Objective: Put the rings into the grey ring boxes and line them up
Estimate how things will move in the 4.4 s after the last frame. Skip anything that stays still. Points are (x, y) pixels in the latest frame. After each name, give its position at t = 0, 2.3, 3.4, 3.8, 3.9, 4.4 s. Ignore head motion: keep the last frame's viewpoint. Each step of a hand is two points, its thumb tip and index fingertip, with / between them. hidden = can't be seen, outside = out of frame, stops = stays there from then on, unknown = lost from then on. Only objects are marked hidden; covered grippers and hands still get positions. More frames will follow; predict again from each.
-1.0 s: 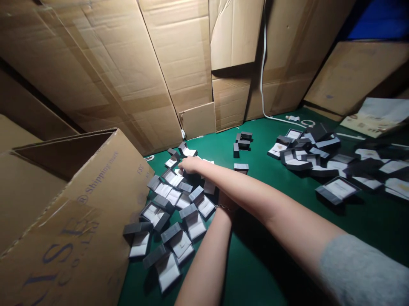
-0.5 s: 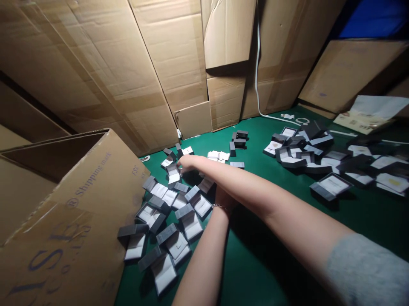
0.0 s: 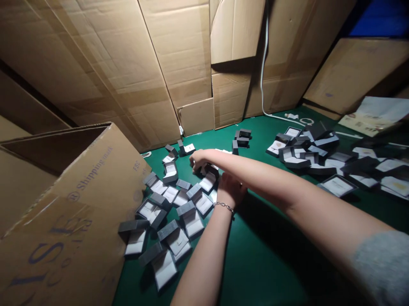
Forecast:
white ring insert pad: hidden hidden (265, 157) (258, 157) (256, 161) (250, 162)
left hand: (244, 182)/(243, 173) (246, 180)/(244, 183) (255, 191)/(244, 185) (241, 176)/(241, 175) (241, 176)/(240, 172) (252, 183)/(245, 176)
right hand: (195, 173)/(193, 167) (270, 181)/(252, 175) (265, 160)/(261, 164) (258, 162)/(254, 164) (257, 164)/(255, 163) (254, 165)/(252, 165)

